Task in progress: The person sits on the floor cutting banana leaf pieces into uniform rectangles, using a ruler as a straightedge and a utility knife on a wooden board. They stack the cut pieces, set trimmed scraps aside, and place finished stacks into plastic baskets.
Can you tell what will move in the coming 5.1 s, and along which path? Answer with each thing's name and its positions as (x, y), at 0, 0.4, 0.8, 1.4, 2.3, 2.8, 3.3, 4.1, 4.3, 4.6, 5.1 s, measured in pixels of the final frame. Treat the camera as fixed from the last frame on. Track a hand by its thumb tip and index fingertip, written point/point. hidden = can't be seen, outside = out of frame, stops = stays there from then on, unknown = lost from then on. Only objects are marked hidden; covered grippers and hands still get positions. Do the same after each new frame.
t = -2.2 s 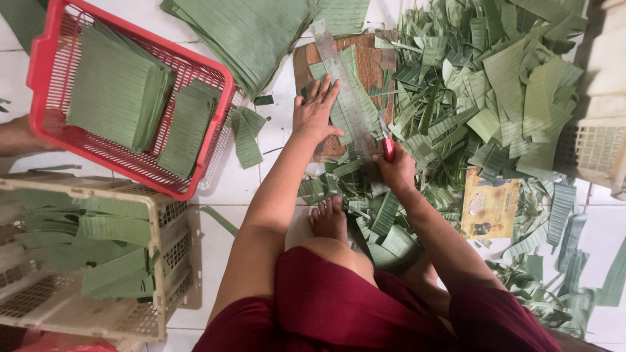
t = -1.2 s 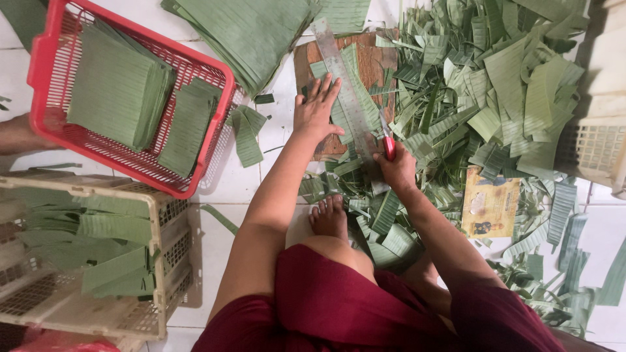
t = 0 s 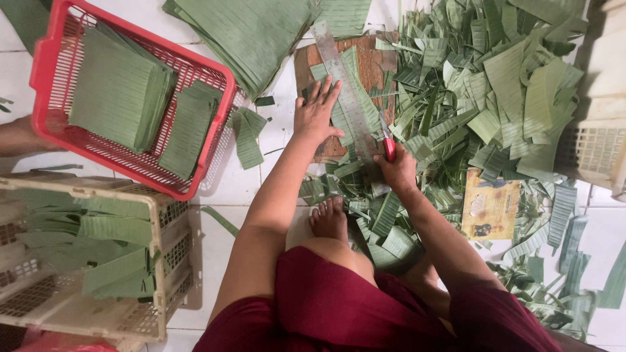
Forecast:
red utility knife: (388, 144) (388, 144) (387, 142) (363, 92) (359, 90) (354, 82) (385, 156) (358, 81) (358, 82) (356, 79) (360, 92)
left hand: (343, 139)/(339, 82) (343, 139)/(339, 82) (351, 134)/(339, 79) stops
right hand: (376, 158)/(389, 148) (376, 158)/(391, 150) (376, 157)/(393, 148) (358, 97)/(367, 91) (353, 101)/(367, 96) (349, 92)/(362, 87) (382, 169)/(393, 161) (353, 91)/(365, 86) (355, 94)/(368, 88) (351, 90)/(365, 85) (357, 105)/(371, 95)

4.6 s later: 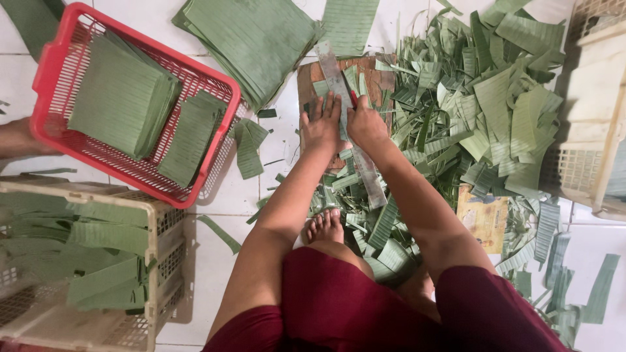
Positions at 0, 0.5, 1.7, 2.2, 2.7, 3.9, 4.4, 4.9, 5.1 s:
metal ruler: (350, 123) (349, 122) (351, 124) (350, 124) (368, 103) (374, 103) stops
red utility knife: (354, 100) (357, 112) (370, 132) (420, 121) (427, 130) stops
small stack of banana leaf rectangles: (336, 117) (336, 117) (335, 117) (334, 119) (340, 116) (325, 102) (335, 99) (553, 133) outside
banana leaf offcut strips: (361, 87) (361, 87) (361, 87) (392, 123) (391, 112) stops
right hand: (349, 109)/(362, 105) (354, 124)/(367, 115) (367, 139)/(378, 134) (407, 131)/(423, 121) (387, 141)/(393, 127) (337, 119)/(349, 108) (355, 124)/(357, 101) unknown

